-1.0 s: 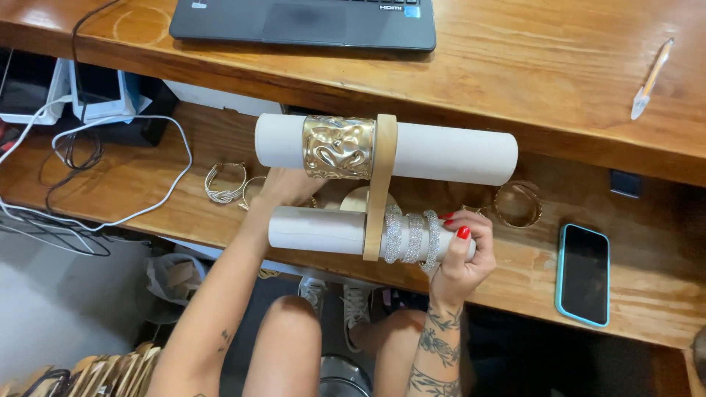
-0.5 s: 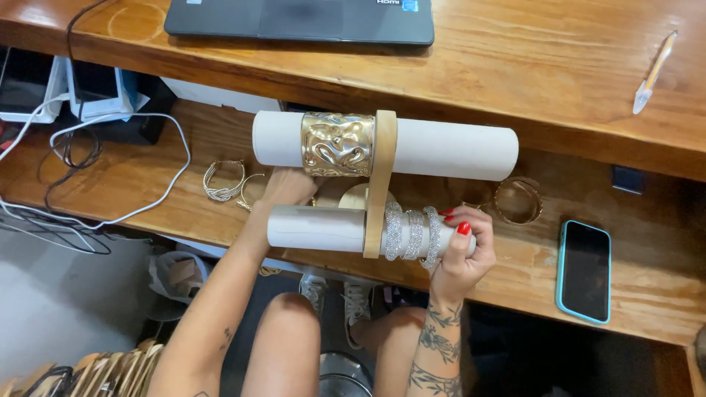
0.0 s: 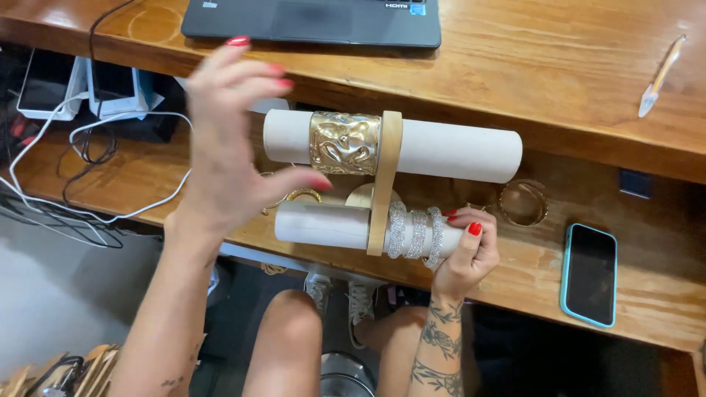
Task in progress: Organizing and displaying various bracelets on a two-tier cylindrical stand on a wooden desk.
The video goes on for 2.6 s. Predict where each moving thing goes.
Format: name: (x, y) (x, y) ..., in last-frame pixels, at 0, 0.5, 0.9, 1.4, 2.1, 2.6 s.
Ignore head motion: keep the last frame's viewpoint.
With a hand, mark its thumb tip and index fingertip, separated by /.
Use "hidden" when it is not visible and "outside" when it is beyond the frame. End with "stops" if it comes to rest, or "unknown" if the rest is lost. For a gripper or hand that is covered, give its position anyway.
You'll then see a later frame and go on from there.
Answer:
wide embossed gold cuff bracelet: (344, 143) (275, 140) (227, 106) (250, 132) (258, 139) (258, 139)
left hand: (339, 188)/(283, 85) (289, 148)/(299, 98) (261, 119)/(210, 84) (277, 158)/(254, 120) (263, 196)/(293, 175) (271, 220)/(294, 202)
right hand: (474, 225)/(453, 226) (473, 225)/(454, 229) (478, 219)/(453, 224) (481, 218)/(454, 224) (515, 247)/(473, 221) (476, 242)/(474, 230)

